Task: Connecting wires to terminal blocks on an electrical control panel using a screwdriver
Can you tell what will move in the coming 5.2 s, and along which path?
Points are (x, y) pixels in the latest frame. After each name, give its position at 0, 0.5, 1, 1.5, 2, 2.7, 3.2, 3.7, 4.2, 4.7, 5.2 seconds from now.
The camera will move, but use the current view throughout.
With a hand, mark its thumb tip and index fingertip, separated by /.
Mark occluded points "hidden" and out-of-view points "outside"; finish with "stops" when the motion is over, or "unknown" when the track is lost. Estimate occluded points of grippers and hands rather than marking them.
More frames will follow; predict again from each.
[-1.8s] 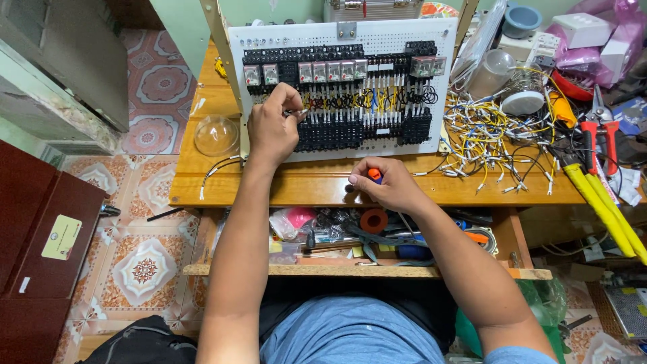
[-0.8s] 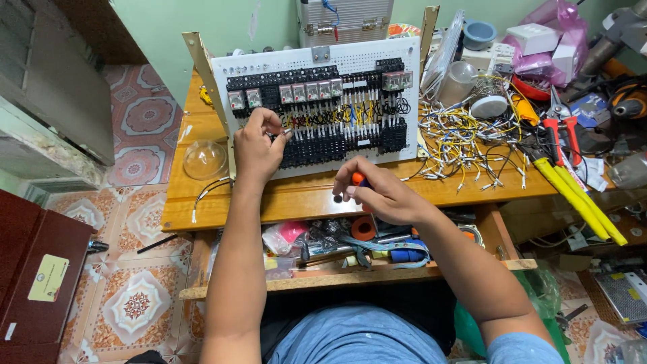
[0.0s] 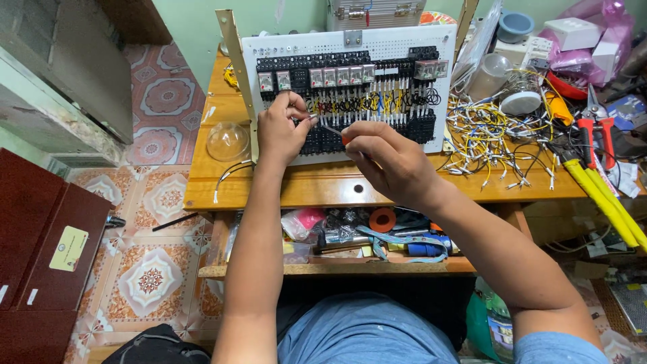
orange and blue screwdriver: (344, 136) (333, 142) (324, 134) hidden hidden hidden hidden hidden hidden (347, 159) (421, 136)
right hand: (350, 154)/(344, 150) (340, 160)/(335, 158) (332, 163)/(327, 162) (315, 160)/(306, 144) (319, 159)/(311, 144) (317, 157)/(307, 137) (312, 159)/(304, 134) (313, 158)/(303, 136) (318, 163)/(308, 142) (340, 162)/(347, 155) (436, 123)/(438, 123)

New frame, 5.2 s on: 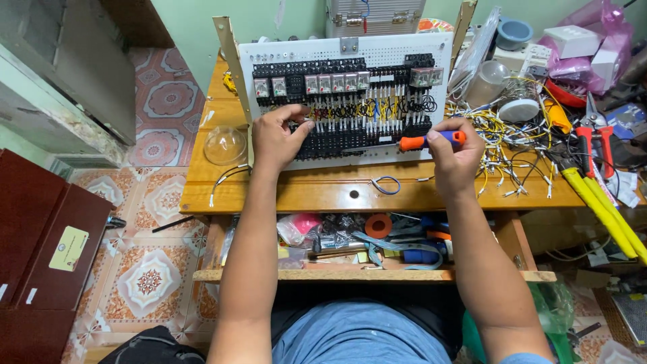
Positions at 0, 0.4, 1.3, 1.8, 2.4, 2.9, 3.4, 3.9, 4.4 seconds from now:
orange and blue screwdriver: (417, 143) (413, 150) (411, 156) (410, 156) (408, 156) (360, 118) (335, 112) (323, 129) hidden
left hand: (309, 124)/(307, 109) (306, 119)/(307, 108) (308, 115)/(306, 107) (308, 112)/(308, 105) (307, 110)/(306, 103) (307, 109)/(303, 102) (307, 108)/(303, 102) (305, 108)/(301, 101) (303, 113)/(298, 113)
right hand: (432, 130)/(434, 129) (422, 136)/(424, 136) (416, 143)/(421, 143) (415, 146)/(420, 144) (415, 146)/(419, 144) (361, 129)/(369, 115) (328, 119)/(333, 104) (317, 123)/(311, 112) (298, 111)/(299, 104)

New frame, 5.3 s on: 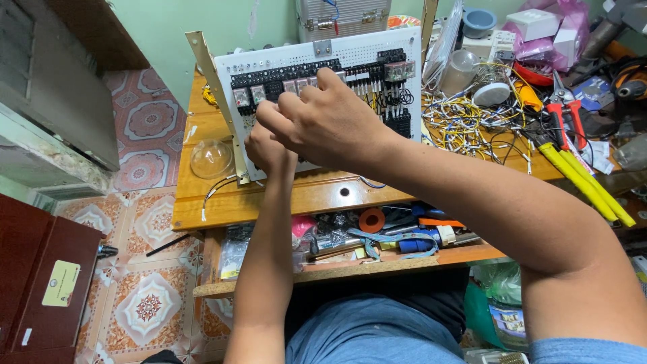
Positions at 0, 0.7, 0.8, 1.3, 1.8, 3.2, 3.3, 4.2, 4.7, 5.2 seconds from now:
orange and blue screwdriver: hidden hidden (286, 107) (361, 132) (422, 152) (559, 204) (583, 168) (521, 131) (536, 118) (564, 100)
left hand: (285, 119)/(281, 122) (284, 119)/(281, 123) (284, 119)/(282, 124) (288, 118)/(284, 116) (294, 120)/(289, 116) (297, 125)/(294, 117) stops
right hand: (279, 123)/(281, 114) (291, 114)/(288, 120) (292, 112)/(291, 120) (292, 129)/(291, 121) (427, 144)/(433, 136) (570, 171)/(553, 178) (565, 154)/(561, 152) (524, 145)/(522, 128) (536, 131)/(531, 117) (547, 112)/(546, 102)

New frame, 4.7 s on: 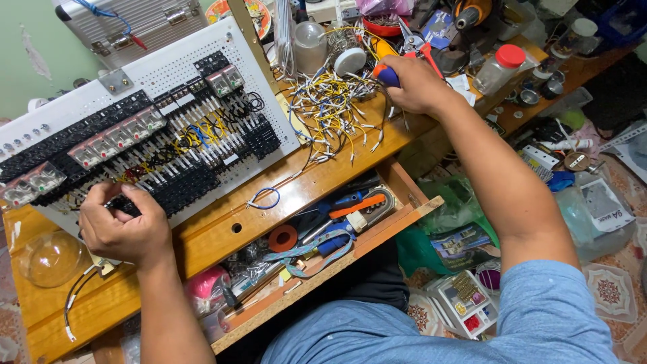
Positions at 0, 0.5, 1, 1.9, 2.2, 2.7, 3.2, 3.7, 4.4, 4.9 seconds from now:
orange and blue screwdriver: (387, 77) (400, 56) (374, 86) (254, 182) (256, 189) (253, 190) (268, 167) (271, 187) (389, 127) (374, 109)
short yellow wire with white ends: hidden (382, 77) (341, 98) (218, 198) (226, 206) (224, 215) (230, 188) (250, 209) (370, 140) hidden
left hand: (120, 191)/(110, 185) (120, 191)/(111, 185) (130, 193)/(122, 185) (234, 208)/(223, 189) (245, 216)/(232, 201) (238, 214)/(229, 210) (221, 203)/(228, 198) (254, 221)/(261, 221) (270, 232)/(270, 220) (270, 227)/(270, 219)
right hand: (392, 90)/(383, 77) (391, 72)/(385, 63) (349, 101)/(343, 96) (235, 189)/(228, 187) (238, 207)/(235, 206) (234, 214)/(232, 208) (242, 186)/(241, 173) (263, 202)/(256, 196) (366, 140)/(367, 135) (365, 117)/(377, 113)

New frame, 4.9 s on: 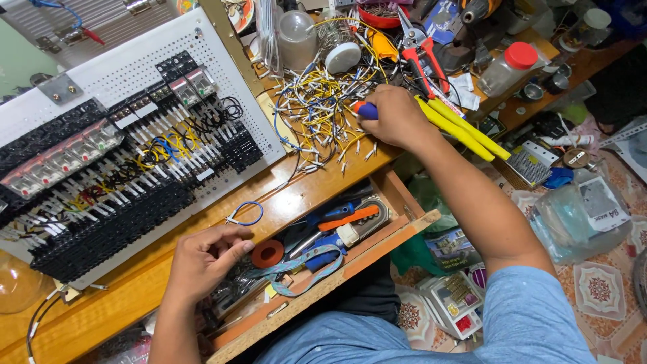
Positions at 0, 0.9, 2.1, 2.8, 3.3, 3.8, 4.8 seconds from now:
orange and blue screwdriver: (368, 111) (412, 57) (355, 72) (240, 204) (215, 188) (213, 205) (213, 214)
short yellow wire with white ends: hidden (382, 81) (329, 89) (211, 224) (169, 205) (196, 226) (177, 223)
left hand: (251, 246)/(251, 236) (252, 247)/(252, 240) (251, 245)/(251, 239) (204, 241)/(215, 215) (179, 229)/(186, 216) (201, 225)/(193, 214) (192, 230)/(182, 220)
right hand: (358, 121)/(371, 116) (390, 68)/(402, 73) (334, 86)/(338, 82) (228, 219)/(223, 213) (187, 201)/(195, 196) (200, 231)/(196, 222) (199, 242)/(199, 238)

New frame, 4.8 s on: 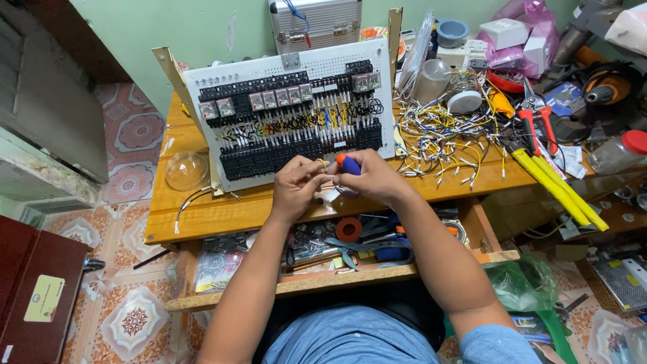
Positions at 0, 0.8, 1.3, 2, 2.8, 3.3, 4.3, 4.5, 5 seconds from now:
orange and blue screwdriver: (350, 166) (357, 157) (358, 155) (356, 158) (355, 161) (358, 160) (354, 162) stops
short yellow wire with white ends: (322, 164) (327, 169) (329, 171) (328, 174) (319, 183) (329, 174) (328, 180) (329, 180) (325, 185)
left hand: (327, 175)/(325, 165) (331, 173)/(333, 186) (328, 169)/(331, 177) stops
right hand: (332, 182)/(333, 180) (334, 159)/(338, 164) (333, 157)/(337, 160) (336, 166)/(331, 157) (332, 166)/(332, 162) (336, 163)/(338, 168) (330, 173)/(335, 171) (332, 173)/(335, 171) (332, 175)/(331, 167)

